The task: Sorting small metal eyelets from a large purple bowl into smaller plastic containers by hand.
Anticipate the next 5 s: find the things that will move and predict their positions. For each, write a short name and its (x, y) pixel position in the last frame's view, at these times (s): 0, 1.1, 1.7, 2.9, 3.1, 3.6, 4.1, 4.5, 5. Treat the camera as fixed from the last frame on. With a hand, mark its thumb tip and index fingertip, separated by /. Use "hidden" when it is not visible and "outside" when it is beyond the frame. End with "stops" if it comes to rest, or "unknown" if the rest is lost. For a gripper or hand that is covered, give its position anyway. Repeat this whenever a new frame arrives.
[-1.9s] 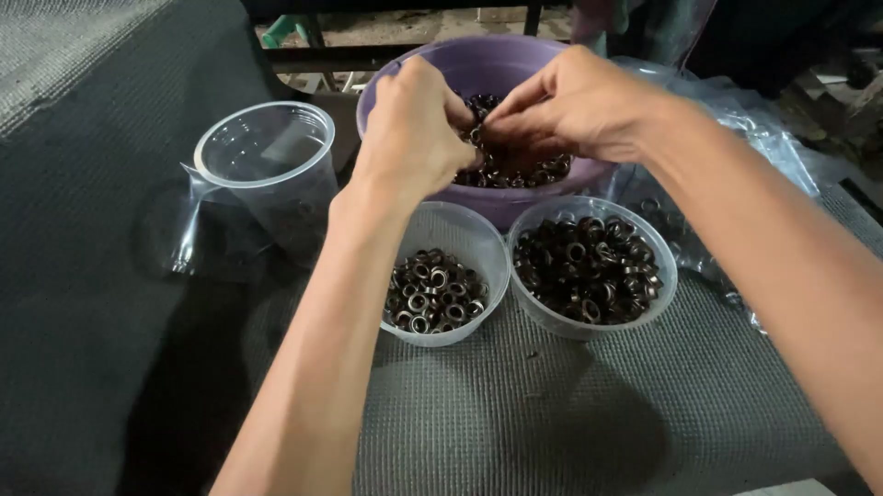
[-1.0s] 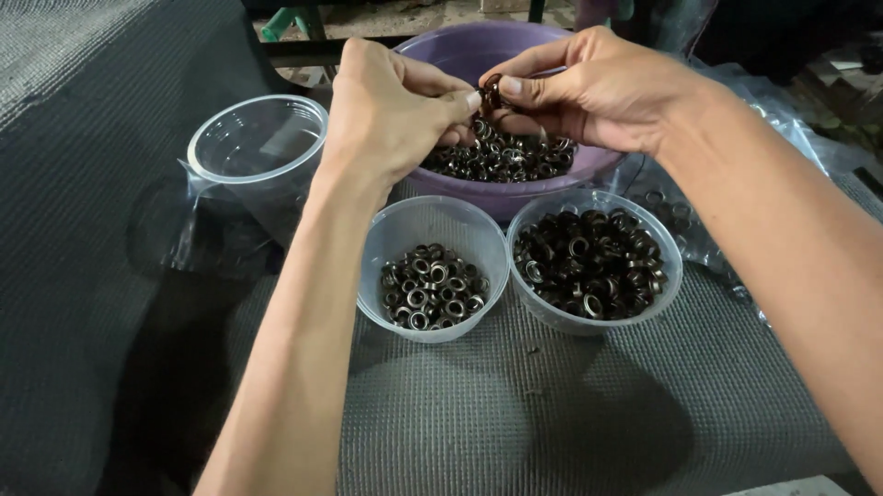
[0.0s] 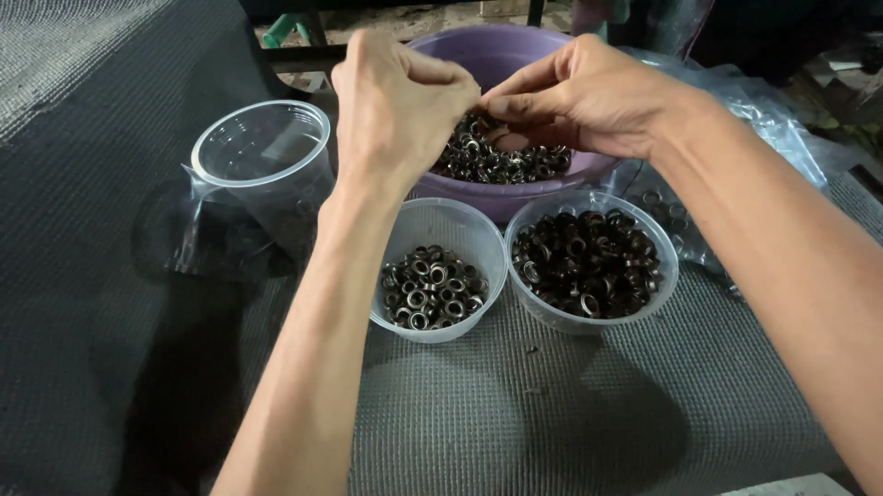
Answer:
small bunch of metal eyelets: (481, 112) (500, 79) (506, 60) (505, 78) (512, 68) (498, 119) (504, 106) (507, 112) hidden
left hand: (454, 88)/(474, 111) (297, 36)/(251, 26) (484, 70)/(476, 58) (474, 65)/(473, 72) (454, 65)/(455, 73) (284, 123)/(265, 117) (412, 84)/(379, 100) (501, 110)/(503, 106) (475, 92)/(486, 97)
right hand: (493, 114)/(476, 108) (503, 75)/(482, 72) (515, 52)/(504, 48) (508, 74)/(499, 66) (508, 58)/(502, 62) (514, 126)/(491, 102) (511, 121)/(505, 87) (513, 124)/(511, 89) (518, 125)/(502, 104)

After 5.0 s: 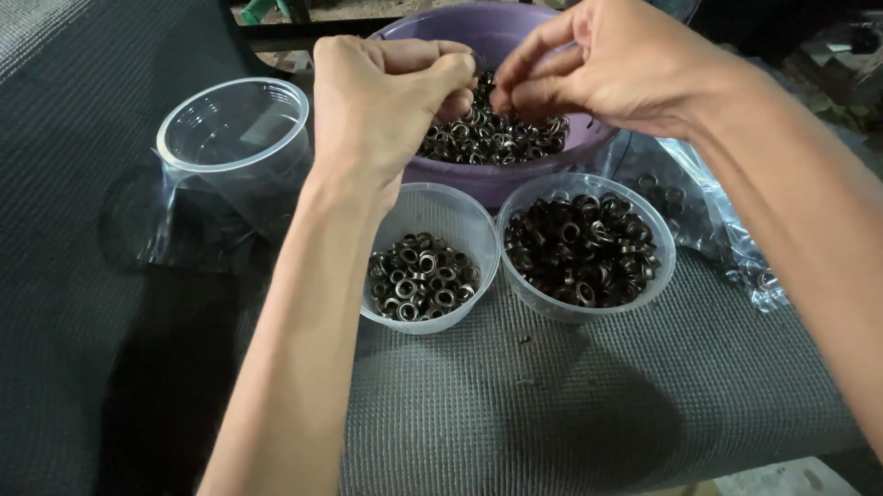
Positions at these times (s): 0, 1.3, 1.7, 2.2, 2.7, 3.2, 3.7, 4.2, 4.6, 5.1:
small bunch of metal eyelets: hidden hidden hidden (503, 78) (530, 57) (519, 45) (529, 38) (512, 48) (530, 43) (522, 37)
left hand: (468, 68)/(480, 73) (438, 156)/(473, 146) (494, 117)/(509, 102) (493, 63)/(490, 53) (502, 63)/(501, 58) (518, 66)/(508, 53) (501, 78)/(486, 39) (485, 42)/(487, 38) (487, 55)/(491, 40) (512, 58)/(510, 36)
right hand: (513, 104)/(496, 82) (522, 165)/(508, 173) (526, 118)/(504, 118) (517, 81)/(508, 69) (536, 62)/(525, 49) (530, 55)/(516, 44) (536, 44)/(525, 37) (524, 57)/(515, 55) (535, 56)/(528, 44) (543, 34)/(527, 34)

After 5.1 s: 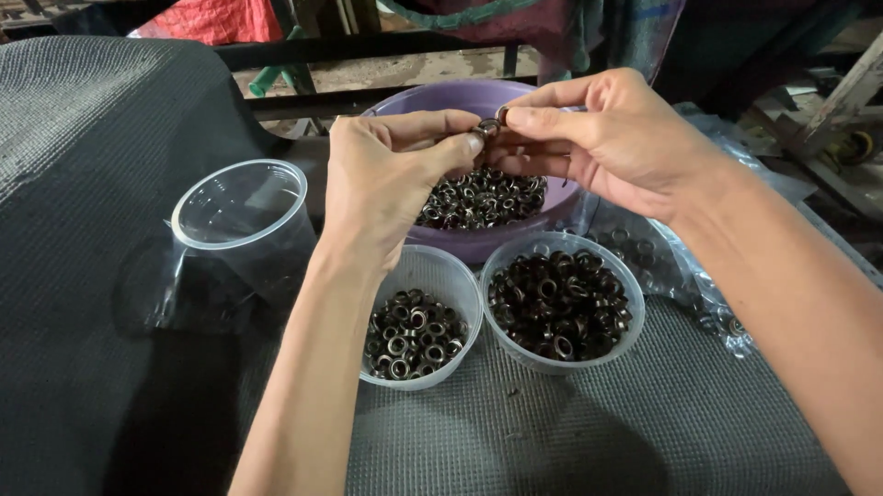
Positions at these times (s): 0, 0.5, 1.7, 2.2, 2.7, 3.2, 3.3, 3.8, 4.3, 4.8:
small bunch of metal eyelets: (490, 127) (500, 147) hidden hidden hidden hidden hidden hidden hidden hidden
small bunch of metal eyelets: hidden hidden hidden hidden hidden hidden hidden (487, 136) (480, 153) (467, 139)
left hand: (481, 144)/(479, 126) (468, 147)/(470, 136) (431, 174)/(401, 170) (403, 210)/(446, 200) (376, 203)/(417, 198) (388, 200)/(419, 191) (388, 186)/(425, 173) (481, 142)/(472, 135) (472, 153)/(468, 139) (466, 157)/(467, 140)
right hand: (507, 123)/(494, 122) (502, 157)/(500, 141) (433, 202)/(440, 205) (491, 171)/(476, 174) (497, 196)/(479, 180) (474, 208)/(464, 201) (472, 200)/(466, 195) (486, 123)/(473, 123) (478, 141)/(472, 139) (472, 153)/(466, 142)

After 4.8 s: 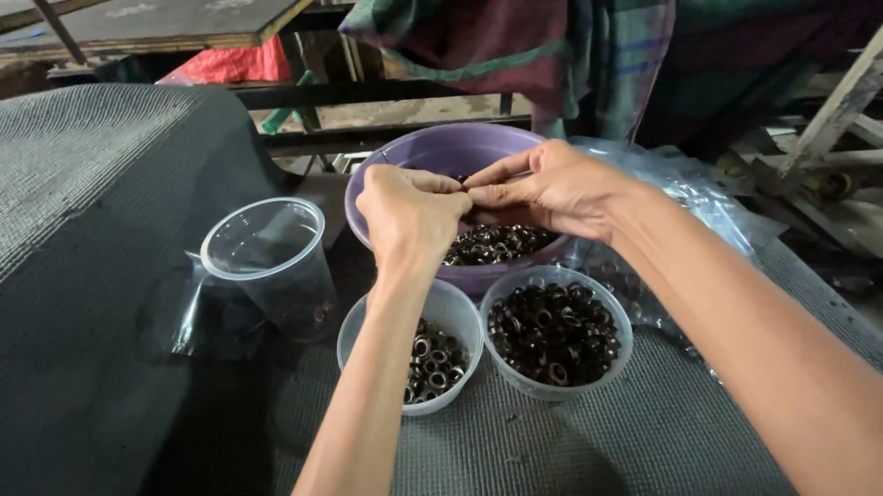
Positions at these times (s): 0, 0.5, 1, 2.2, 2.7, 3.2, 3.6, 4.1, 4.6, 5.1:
small bunch of metal eyelets: (464, 185) (471, 189) (468, 179) (497, 194) hidden hidden hidden hidden hidden hidden
left hand: (463, 201)/(463, 185) (477, 201)/(474, 180) (455, 180)/(461, 171) (463, 182)/(456, 187) (456, 182)/(454, 185) (450, 183)/(450, 188) (456, 162)/(451, 146) (290, 244)/(302, 237) (417, 164)/(408, 153) (362, 174)/(375, 166)
right hand: (468, 197)/(463, 187) (477, 184)/(474, 175) (484, 172)/(479, 166) (501, 201)/(488, 189) (499, 245)/(491, 229) (496, 221)/(492, 217) (464, 158)/(448, 145) (476, 267)/(469, 260) (482, 190)/(480, 187) (492, 213)/(481, 209)

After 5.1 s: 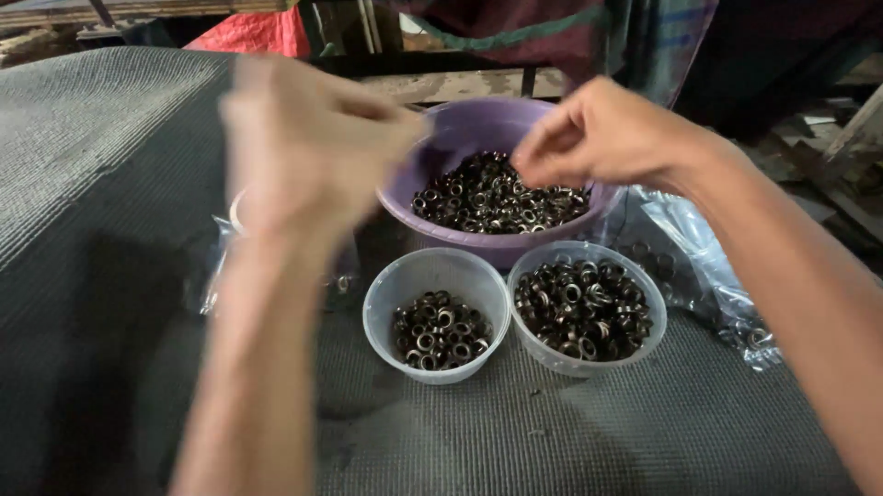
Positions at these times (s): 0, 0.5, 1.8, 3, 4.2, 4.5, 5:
dark metal eyelet: hidden hidden (530, 136) (511, 148) (508, 135) (509, 137) hidden
left hand: (399, 130)/(412, 123) (310, 208)/(298, 203) (499, 144)/(497, 132) (511, 153)/(510, 141) (501, 146)/(505, 139) (502, 150)/(496, 140) (291, 157)/(292, 147)
right hand: (525, 182)/(513, 177) (533, 227)/(533, 230) (532, 140)/(515, 138) (513, 167)/(508, 141) (508, 149)/(505, 137) (510, 148)/(516, 138) (536, 187)/(544, 187)

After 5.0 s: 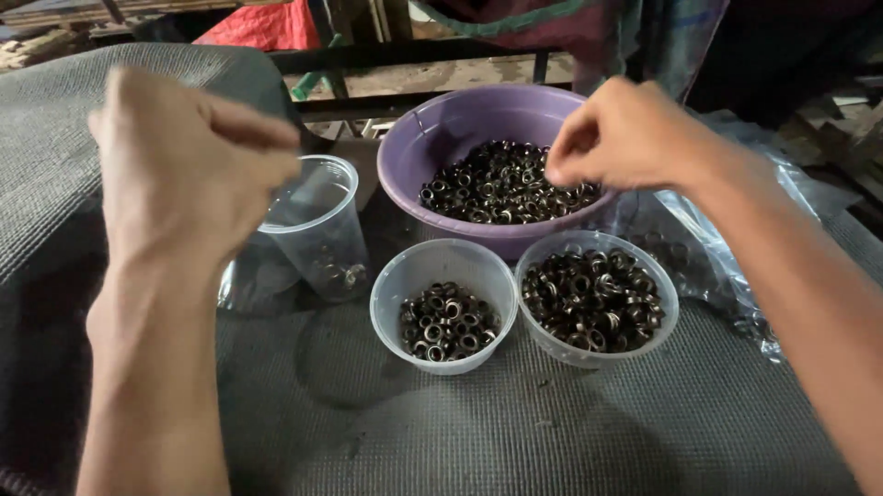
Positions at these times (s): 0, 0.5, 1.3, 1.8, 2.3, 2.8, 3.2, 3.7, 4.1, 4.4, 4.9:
left hand: (295, 146)/(295, 136) (351, 143)/(349, 135) (517, 151)/(510, 135) (519, 145)/(509, 129) (532, 154)/(520, 143) (509, 162)/(514, 170) (497, 140)/(501, 142) (317, 132)/(317, 133) (324, 168)/(325, 174) (345, 138)/(351, 153) (523, 144)/(513, 132)
right hand: (544, 173)/(552, 172) (500, 218)/(496, 220) (529, 158)/(521, 145) (531, 160)/(515, 147) (536, 144)/(526, 136) (528, 143)/(521, 136) (506, 144)/(495, 150) (517, 179)/(509, 172) (485, 224)/(479, 226) (497, 199)/(491, 189) (538, 133)/(529, 120)

